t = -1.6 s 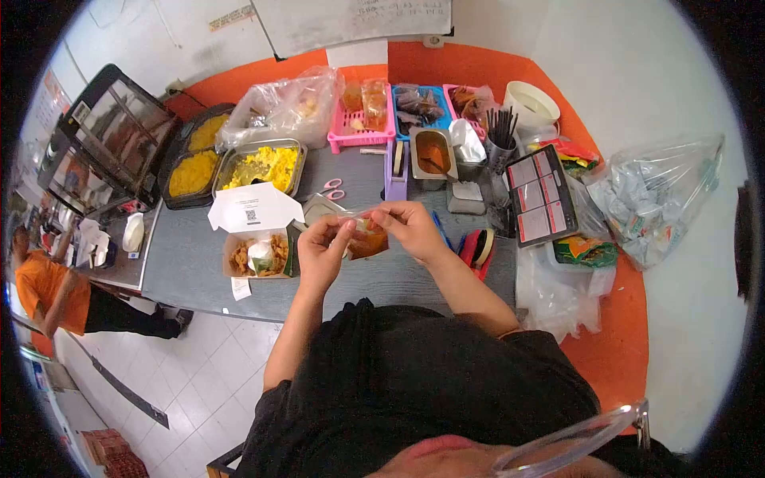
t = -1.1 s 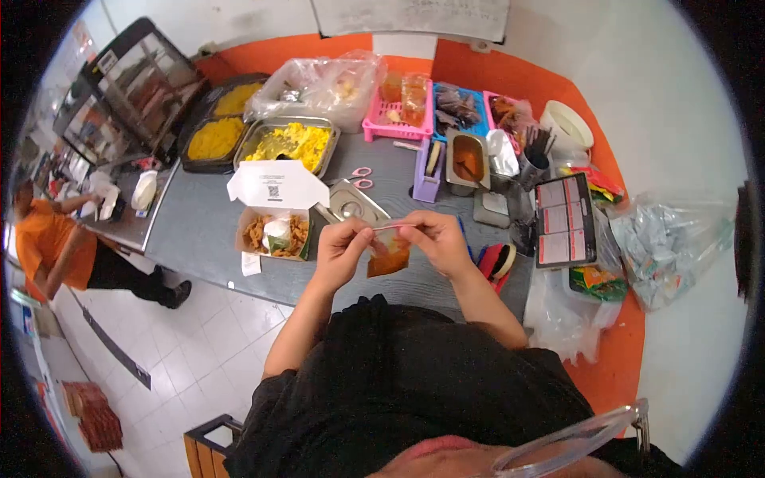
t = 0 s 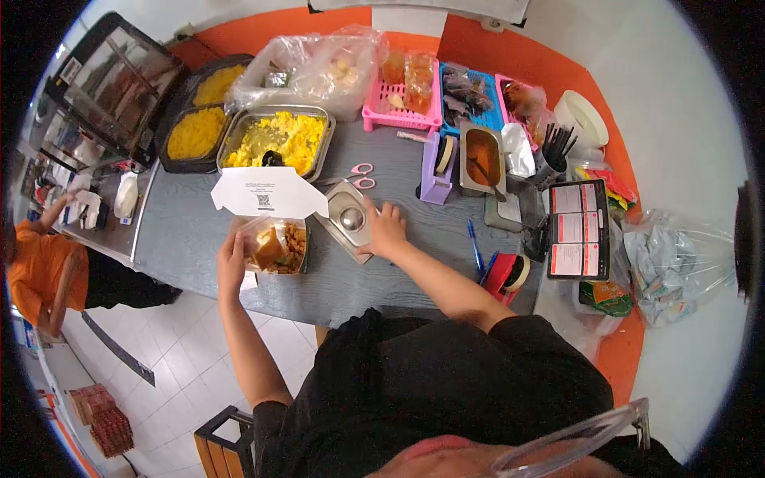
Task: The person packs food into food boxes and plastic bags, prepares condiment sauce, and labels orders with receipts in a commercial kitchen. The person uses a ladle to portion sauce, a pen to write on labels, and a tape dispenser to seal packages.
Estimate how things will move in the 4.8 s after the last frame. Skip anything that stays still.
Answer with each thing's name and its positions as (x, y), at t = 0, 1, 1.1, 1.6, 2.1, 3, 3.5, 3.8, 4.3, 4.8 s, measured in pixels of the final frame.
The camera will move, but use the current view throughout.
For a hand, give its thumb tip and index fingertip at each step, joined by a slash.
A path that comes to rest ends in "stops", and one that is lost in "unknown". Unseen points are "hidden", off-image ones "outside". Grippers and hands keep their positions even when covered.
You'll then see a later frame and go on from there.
steel pan lid: (350, 220) (483, 152) stops
white paper receipt: (249, 281) (319, 276) (356, 270) (357, 259) (353, 255) (355, 257) (356, 256) (356, 257) (357, 258) (380, 240)
blue ballpoint pen: (475, 245) (475, 245) (465, 249) (418, 266) (375, 281) (384, 278) (385, 287) (389, 284) (394, 290) (389, 270)
left hand: (242, 238)/(246, 239) (318, 296)/(317, 285) (354, 295)/(351, 282) (363, 291)/(360, 279) (360, 288)/(359, 281) (360, 288)/(355, 283) (360, 288)/(355, 283) (360, 288)/(354, 283) (360, 288)/(354, 282) (323, 288)/(310, 270)
right hand: (364, 251)/(372, 198) (464, 207)/(466, 192) (456, 236)/(455, 224) (423, 260)/(415, 243) (364, 279)/(363, 275) (373, 280)/(371, 277) (377, 286)/(375, 283) (380, 285)/(379, 282) (383, 291)/(382, 288) (393, 266)/(384, 261)

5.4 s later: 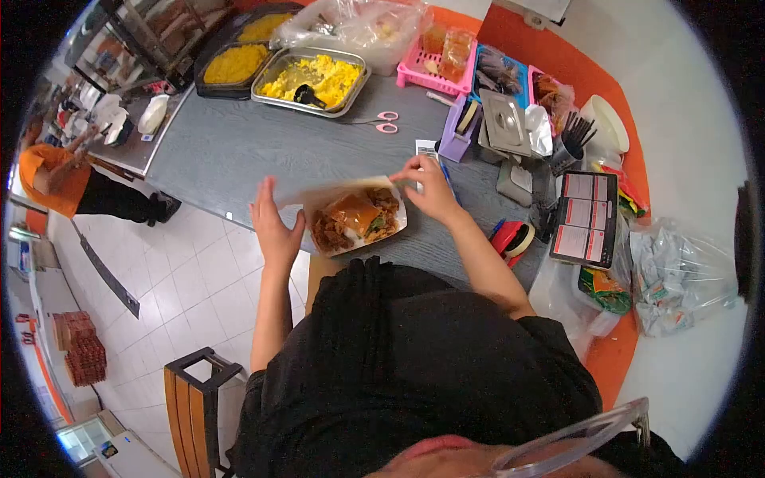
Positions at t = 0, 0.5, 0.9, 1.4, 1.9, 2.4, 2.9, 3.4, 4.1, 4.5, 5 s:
white and yellow food box: (354, 216) (355, 219) (355, 223) (357, 224) (351, 215) (366, 213) (406, 210) (402, 211) (411, 220) (419, 219) (390, 216)
left hand: (295, 213)/(269, 182) (310, 229)/(311, 213) (326, 246)/(308, 212) (340, 261)/(324, 213) (336, 249)/(333, 221) (355, 260)/(361, 233) (431, 242)/(421, 224) (421, 235)/(420, 209) (425, 249)/(427, 230) (431, 254)/(437, 232) (400, 236)/(395, 218)
right hand: (414, 188)/(401, 166) (399, 205)/(388, 179) (400, 221)/(385, 196) (388, 243)/(386, 196) (384, 227)/(363, 218) (428, 209)/(439, 180) (499, 270)/(493, 267) (491, 287)/(489, 290) (490, 290)/(491, 289) (443, 242)/(450, 251) (484, 200)/(493, 194)

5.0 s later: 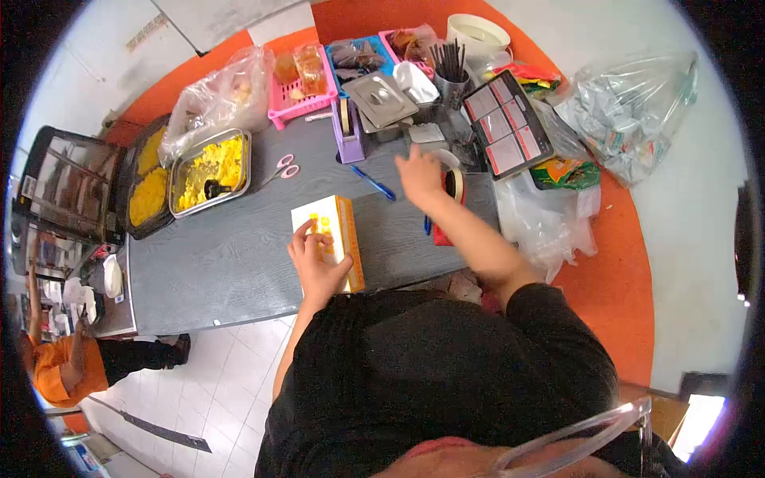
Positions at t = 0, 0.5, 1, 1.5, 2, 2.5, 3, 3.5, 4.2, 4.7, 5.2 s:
white and yellow food box: (327, 245) (307, 245) (314, 219) stops
white paper receipt: (446, 159) (339, 188) (349, 237) (352, 239) (352, 239) hidden hidden hidden hidden hidden hidden
left hand: (342, 256)/(326, 245) (320, 253)/(304, 241) (324, 240)/(318, 217) (310, 290)/(307, 291) (293, 309)/(280, 288) (271, 409)/(280, 413) (201, 426)/(206, 429) (136, 384)/(138, 385) (91, 343)/(92, 343) (84, 333)/(84, 332) (90, 335)/(90, 334)
right hand: (400, 176)/(405, 166) (358, 209)/(344, 178) (355, 246)/(352, 215) (393, 283)/(388, 269) (275, 280)/(264, 305) (206, 337)/(188, 323) (195, 326)/(186, 313) (119, 314)/(115, 311) (116, 330)/(114, 325) (116, 328)/(115, 324) (29, 278)/(26, 270)

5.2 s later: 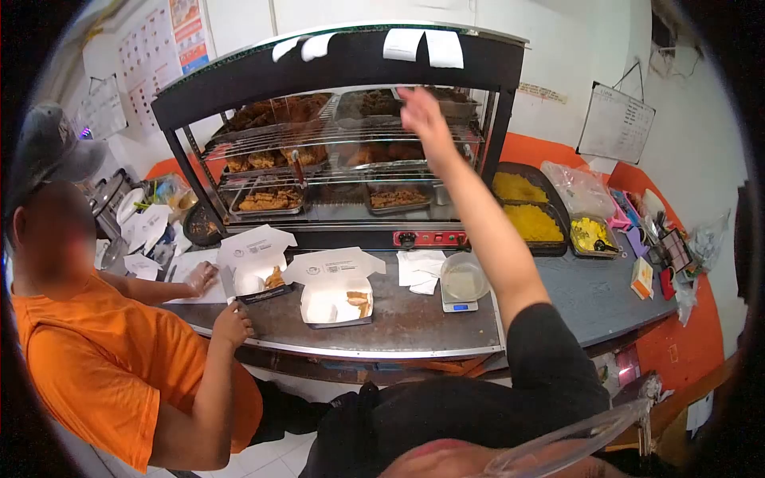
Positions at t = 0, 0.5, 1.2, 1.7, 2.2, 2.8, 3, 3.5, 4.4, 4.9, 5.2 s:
white paper receipt: (402, 44) (331, 313) (326, 384) (324, 387) (362, 362) (550, 278) (565, 264) (516, 228) (593, 210) (587, 251) (589, 257)
navy and orange food box with rice and chicken: (337, 300) (337, 300) (337, 300) (337, 303) (372, 310) (549, 295) (568, 286) stops
black serving scoop: (601, 246) (601, 246) (601, 246) (601, 246) (601, 246) (601, 246) (601, 246) (601, 246) (599, 247) (591, 238) (582, 234)
left hand: (272, 337)/(271, 336) (330, 410)/(328, 393) (340, 393)/(350, 378) (339, 389)/(344, 373) (351, 355)/(365, 341) (547, 261)/(550, 257) (565, 248)/(564, 248) (523, 220)/(517, 224) (595, 217)/(592, 214) (582, 258)/(582, 253) (580, 261)/(580, 255)
right hand: (404, 119)/(400, 99) (379, 308)/(357, 310) (386, 324)/(383, 325) (366, 300)/(371, 306) (412, 310)/(411, 316) (575, 296)/(570, 301) (595, 260)/(592, 261) (565, 207)/(556, 217) (606, 247)/(607, 245) (595, 244)/(593, 245) (587, 244)/(586, 244)

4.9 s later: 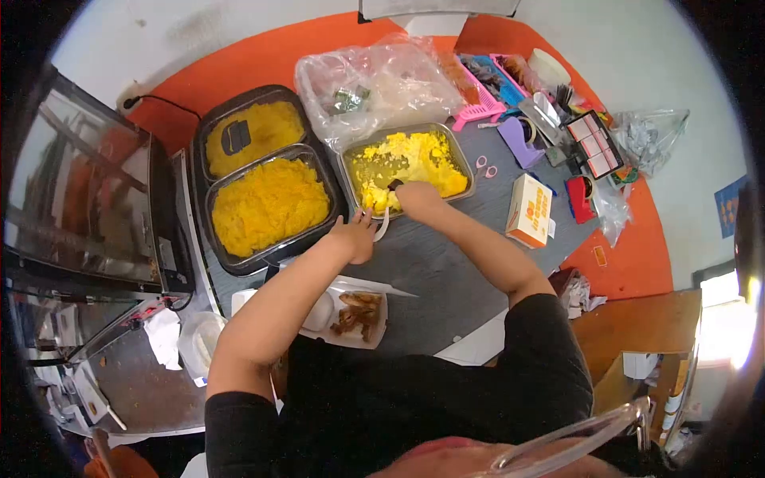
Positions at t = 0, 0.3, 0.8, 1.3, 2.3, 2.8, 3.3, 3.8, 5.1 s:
white paper receipt: (381, 225) (387, 236) (382, 226) (173, 339) outside (222, 473) (236, 472) (242, 472) (327, 374)
black serving scoop: (396, 186) (372, 185) (390, 196) (393, 175) (408, 222) (436, 258) (438, 242) (445, 244) (383, 176)
left hand: (367, 247)/(375, 224) (365, 254)/(371, 230) (370, 250)/(371, 229) (199, 364)/(210, 321) outside/(202, 463) (210, 476)/(206, 453) (228, 477)/(220, 452) outside/(221, 451) (342, 377)/(348, 365)
right hand: (406, 196)/(405, 194) (387, 202)/(386, 198) (399, 190)/(405, 197) (411, 181)/(407, 185) (432, 216)/(426, 217) (460, 250)/(455, 251) (454, 238)/(450, 240) (459, 242)/(453, 244) (395, 188)/(394, 186)

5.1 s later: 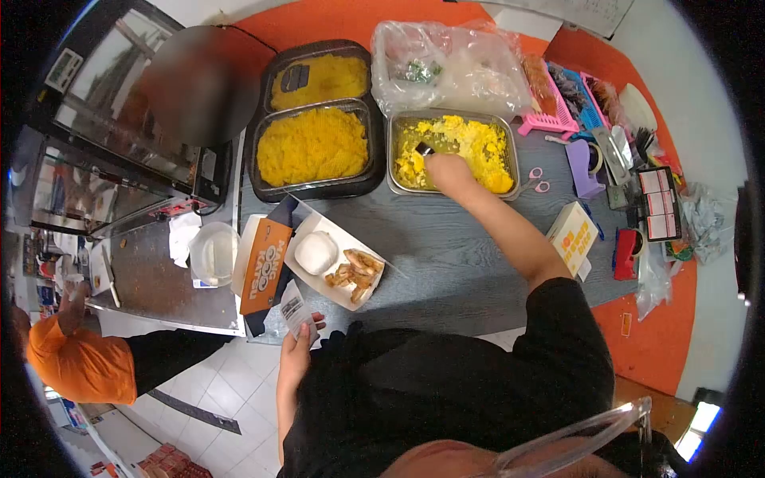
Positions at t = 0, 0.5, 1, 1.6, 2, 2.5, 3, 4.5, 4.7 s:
white paper receipt: (296, 313) (310, 299) (309, 303) (312, 305) (342, 294) (298, 267) (292, 286) (287, 280) (262, 299)
navy and orange food box with rice and chicken: (336, 262) (336, 262) (336, 262) (336, 262) (348, 249) (343, 260) stops
black serving scoop: (424, 151) (415, 163) (435, 168) (409, 181) (429, 177) (408, 228) (370, 269) (385, 255) (436, 172)
left hand: (307, 321)/(320, 315) (317, 305)/(323, 296) (316, 306)/(323, 298) (316, 306)/(323, 296) (343, 297)/(354, 285) (302, 278)/(311, 267) (298, 296)/(308, 285) (290, 289)/(308, 277) (250, 296)/(291, 287)
right hand: (435, 166)/(435, 165) (431, 176)/(432, 176) (441, 184)/(442, 186) (415, 205)/(428, 188) (431, 180)/(452, 182) (419, 227)/(439, 243) (391, 289)/(388, 277) (409, 279)/(408, 271) (445, 206)/(438, 211)

